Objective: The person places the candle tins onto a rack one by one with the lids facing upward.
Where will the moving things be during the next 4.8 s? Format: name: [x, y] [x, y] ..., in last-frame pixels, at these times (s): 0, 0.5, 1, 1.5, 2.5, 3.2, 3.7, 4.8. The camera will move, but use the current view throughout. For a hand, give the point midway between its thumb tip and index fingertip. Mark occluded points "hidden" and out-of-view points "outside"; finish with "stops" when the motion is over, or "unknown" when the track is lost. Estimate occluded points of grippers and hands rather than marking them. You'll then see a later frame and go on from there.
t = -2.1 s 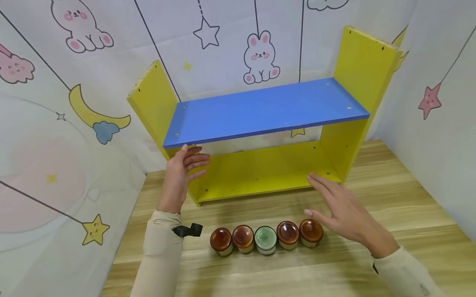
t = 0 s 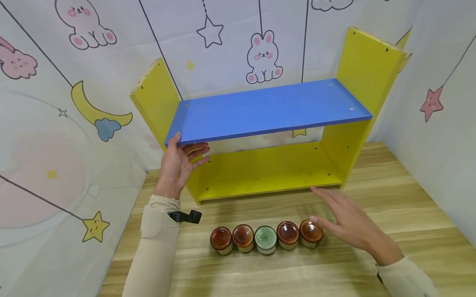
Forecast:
right hand: [306, 202] [307, 211] [303, 223] [301, 232] [300, 233] [305, 230] [306, 230] [310, 232]

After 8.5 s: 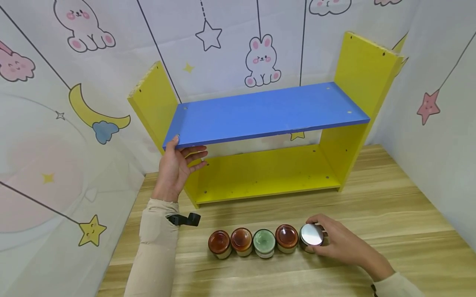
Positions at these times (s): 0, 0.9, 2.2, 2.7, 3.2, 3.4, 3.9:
amber candle jar with silver lid: [312, 238] [312, 238] [314, 221] [315, 211] [318, 201] [318, 197] [320, 183]
right hand: [301, 235] [302, 235] [306, 214] [309, 204] [311, 193] [311, 189] [314, 175]

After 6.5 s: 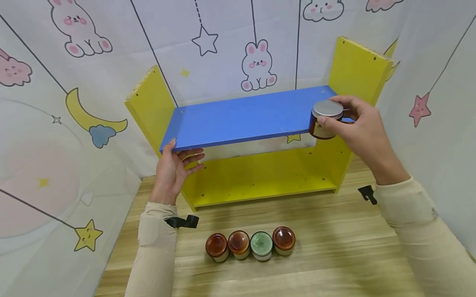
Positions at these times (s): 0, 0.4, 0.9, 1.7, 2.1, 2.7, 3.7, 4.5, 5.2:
amber candle jar with silver lid: [326, 120] [325, 113] [323, 108] [322, 100] [323, 95] [322, 92] stops
right hand: [319, 112] [317, 102] [317, 97] [317, 88] [319, 85] [316, 85] [329, 96] [318, 149] [304, 181]

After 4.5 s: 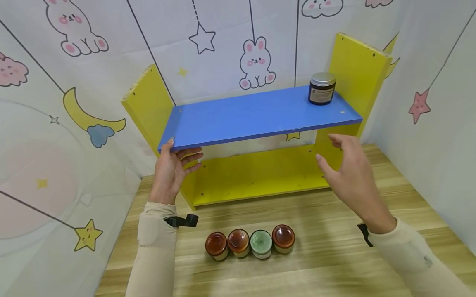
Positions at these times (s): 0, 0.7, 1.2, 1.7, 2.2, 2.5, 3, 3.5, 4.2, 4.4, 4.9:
right hand: [317, 147] [303, 180] [292, 197] [285, 214] [280, 226] [279, 230] [277, 234] stops

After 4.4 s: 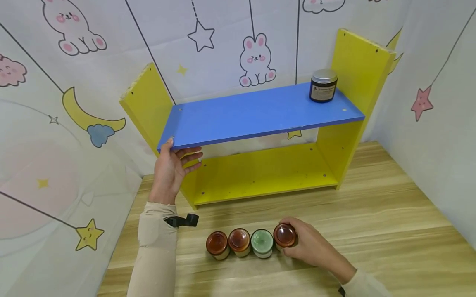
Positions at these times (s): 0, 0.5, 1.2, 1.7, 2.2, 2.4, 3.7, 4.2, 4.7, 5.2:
right hand: [275, 234] [275, 234] [281, 233] [285, 232] [288, 232] [288, 233] [282, 235] [282, 235] [281, 231] [282, 231]

